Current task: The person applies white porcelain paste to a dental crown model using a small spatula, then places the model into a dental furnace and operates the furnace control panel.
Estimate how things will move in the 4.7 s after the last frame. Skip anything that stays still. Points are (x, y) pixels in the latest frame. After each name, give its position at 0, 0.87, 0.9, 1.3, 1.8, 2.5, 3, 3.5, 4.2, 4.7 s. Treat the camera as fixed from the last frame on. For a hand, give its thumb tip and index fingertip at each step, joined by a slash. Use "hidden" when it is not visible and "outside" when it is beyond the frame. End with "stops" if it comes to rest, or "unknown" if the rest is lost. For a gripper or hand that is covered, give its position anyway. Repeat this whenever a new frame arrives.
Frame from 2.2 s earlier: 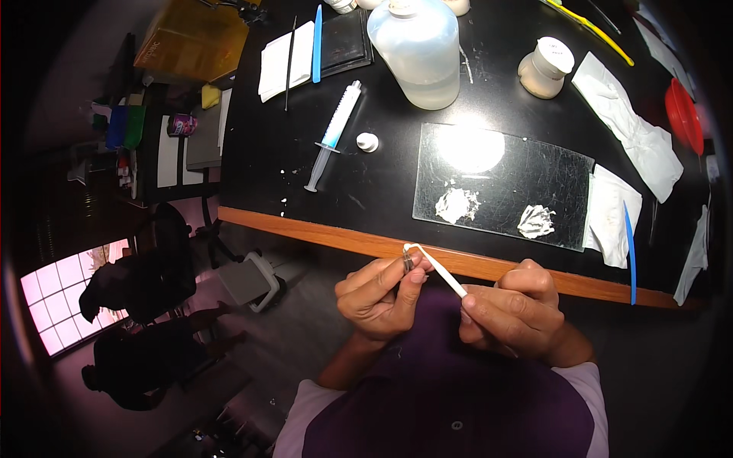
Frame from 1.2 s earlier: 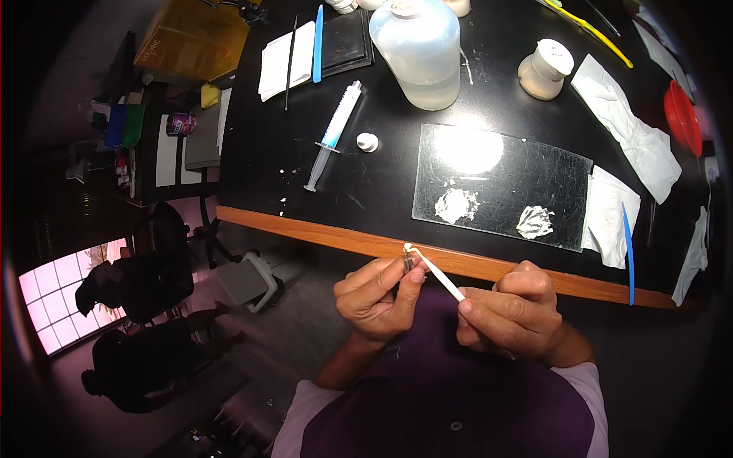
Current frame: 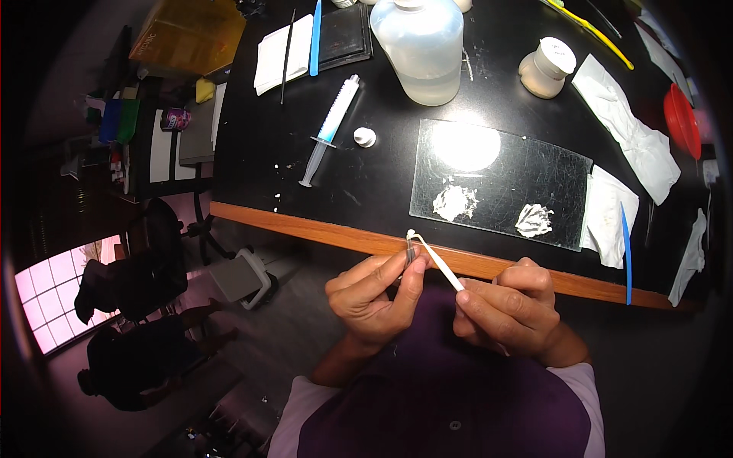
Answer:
white dental spatula: (459, 287) (461, 286) (461, 286) (463, 285) (462, 283) (456, 305) (453, 308) (455, 304) (509, 288) (536, 271)
metal tweezers: (411, 255) (411, 255) (410, 255) (411, 255) (409, 256) (393, 273) (395, 273) (395, 273) (375, 262) (427, 245)
small white dental crown: (410, 234) (410, 234) (409, 234) (410, 234) (409, 234) (392, 262) (394, 262) (395, 261) (366, 246) (443, 229)
left hand: (412, 260)/(414, 243) (417, 262)/(413, 245) (417, 262)/(413, 245) (418, 262)/(414, 245) (415, 261)/(413, 245) (406, 279)/(409, 259) (408, 278)/(412, 258) (408, 279)/(411, 261) (397, 271)/(395, 247) (423, 245)/(427, 227)
right hand: (448, 314)/(456, 297) (449, 314)/(458, 296) (449, 314)/(458, 296) (450, 311)/(459, 294) (453, 304)/(460, 291) (449, 331)/(456, 315) (447, 335)/(453, 315) (448, 337)/(455, 313) (508, 296)/(512, 293) (537, 281)/(540, 275)

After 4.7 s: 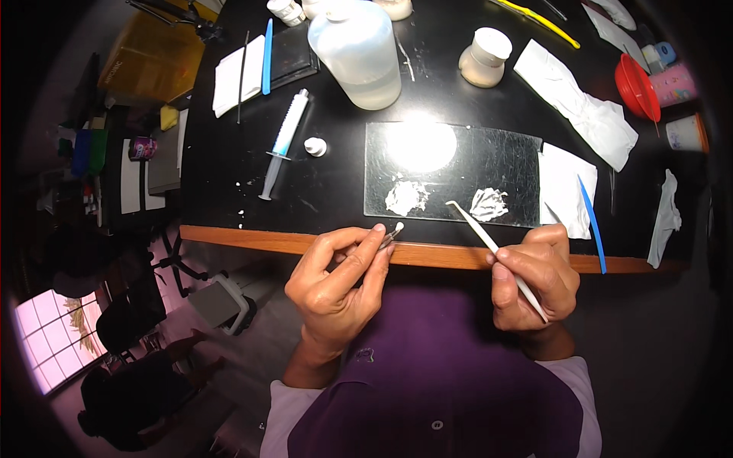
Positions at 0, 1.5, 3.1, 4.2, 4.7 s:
white dental spatula: (497, 252) (449, 246) (447, 270) (451, 264) (447, 269)
right hand: (500, 262)/(500, 254) (454, 259)/(444, 243) (447, 278)/(437, 273) (450, 275)/(443, 265) (449, 278)/(438, 270)

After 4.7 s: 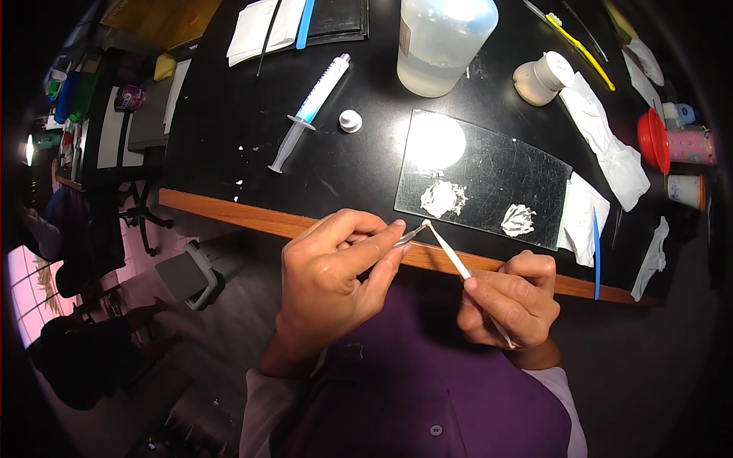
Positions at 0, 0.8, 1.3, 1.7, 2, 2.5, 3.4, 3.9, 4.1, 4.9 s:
white dental spatula: (468, 278) (470, 278) (468, 277) (472, 278) (468, 280) (484, 279) (465, 276) (459, 274) (461, 273) (477, 261)
small white dental crown: (426, 222) (426, 222) (427, 222) (427, 222) (426, 222) (414, 216) (401, 212) stops
right hand: (465, 286)/(464, 279) (464, 286)/(464, 282) (463, 286)/(463, 282) (467, 286)/(466, 284) (465, 287)/(465, 283) (477, 285)/(482, 282) (457, 285)/(464, 277) (449, 283)/(457, 278) (449, 283)/(459, 275) (472, 267)/(473, 258)

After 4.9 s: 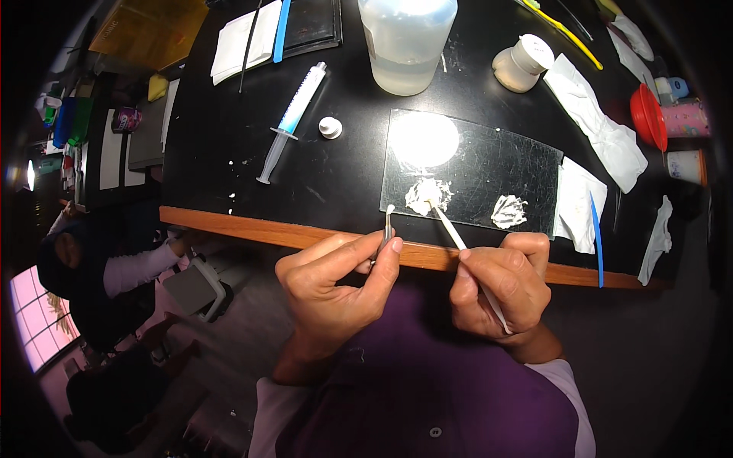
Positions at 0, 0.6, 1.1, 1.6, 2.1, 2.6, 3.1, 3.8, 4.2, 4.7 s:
white dental spatula: (468, 256) (455, 268) (448, 267) (445, 270) (447, 270) (445, 271) (442, 271) (540, 230) (551, 191) (540, 183)
metal tweezers: (387, 236) (388, 236) (388, 236) (388, 235) (389, 235) (390, 234) (390, 234) (380, 231) (377, 229) (411, 224)
small white dental crown: (391, 208) (393, 210) (391, 211) (392, 210) (392, 208) (393, 209) (394, 209) (385, 204) (384, 198) (416, 198)
right hand: (465, 264)/(463, 254) (448, 279)/(452, 267) (441, 282)/(444, 267) (442, 280)/(441, 271) (443, 280)/(441, 274) (438, 281)/(440, 275) (437, 280)/(437, 277) (522, 244)/(536, 235) (520, 229)/(543, 192) (501, 232)/(535, 188)

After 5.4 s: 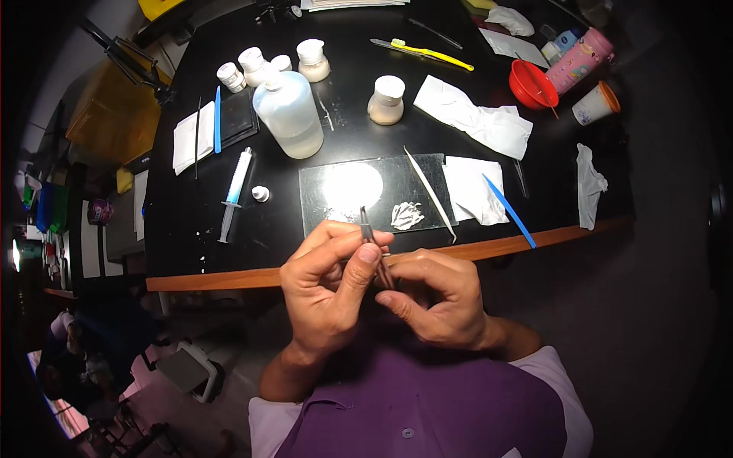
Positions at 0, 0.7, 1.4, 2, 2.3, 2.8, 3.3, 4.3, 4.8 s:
metal tweezers: (370, 238) (373, 180) (372, 180) (376, 178) (349, 187) (349, 187) hidden hidden hidden
small white dental crown: (362, 204) (362, 136) (366, 138) (366, 142) (336, 145) (336, 145) hidden hidden hidden
left hand: (374, 252)/(382, 231) (232, 234)/(229, 223) (231, 237)/(231, 227) (236, 239)/(237, 229) (227, 238)/(230, 241) (241, 237)/(244, 258) (242, 340)/(255, 338) outside outside
right hand: (381, 297)/(381, 272) (382, 206)/(391, 202) (382, 209)/(389, 194) (381, 206)/(390, 184) (370, 213)/(364, 189) (337, 294)/(310, 287) (219, 382)/(190, 376) outside outside

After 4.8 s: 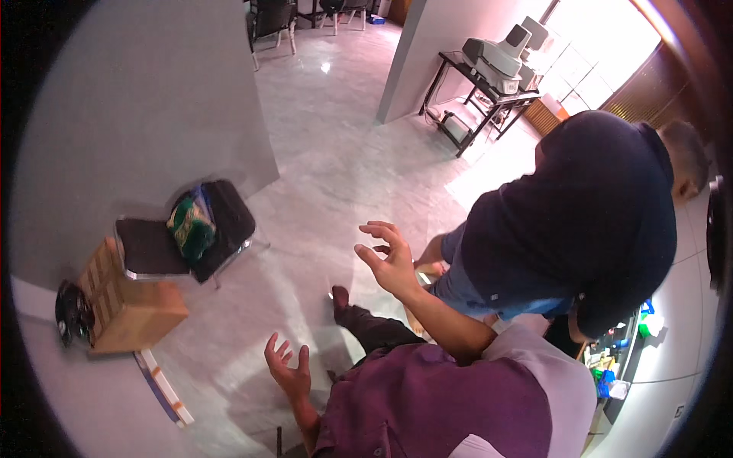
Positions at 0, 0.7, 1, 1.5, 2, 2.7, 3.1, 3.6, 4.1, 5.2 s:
small beige firing stand: hidden hidden hidden (538, 68) (538, 68) (533, 74) (542, 73) (532, 66) (477, 53) (274, 173)
left hand: (305, 346)/(275, 334) (337, 115)/(332, 118) (427, 77)/(426, 74) (415, 114)/(410, 115) (460, 97)/(455, 99) (487, 119)/(483, 122) (504, 107)/(501, 110) (516, 72)/(514, 72) (478, 57)/(474, 52) (295, 186)/(271, 191)
right hand: (359, 247)/(361, 228) (443, 81)/(446, 89) (502, 84)/(502, 85) (536, 77)/(536, 78) (544, 77)/(543, 78) (533, 77)/(533, 76) (540, 74)/(541, 75) (533, 73)/(531, 70) (477, 59)/(473, 57) (277, 162)/(271, 164)

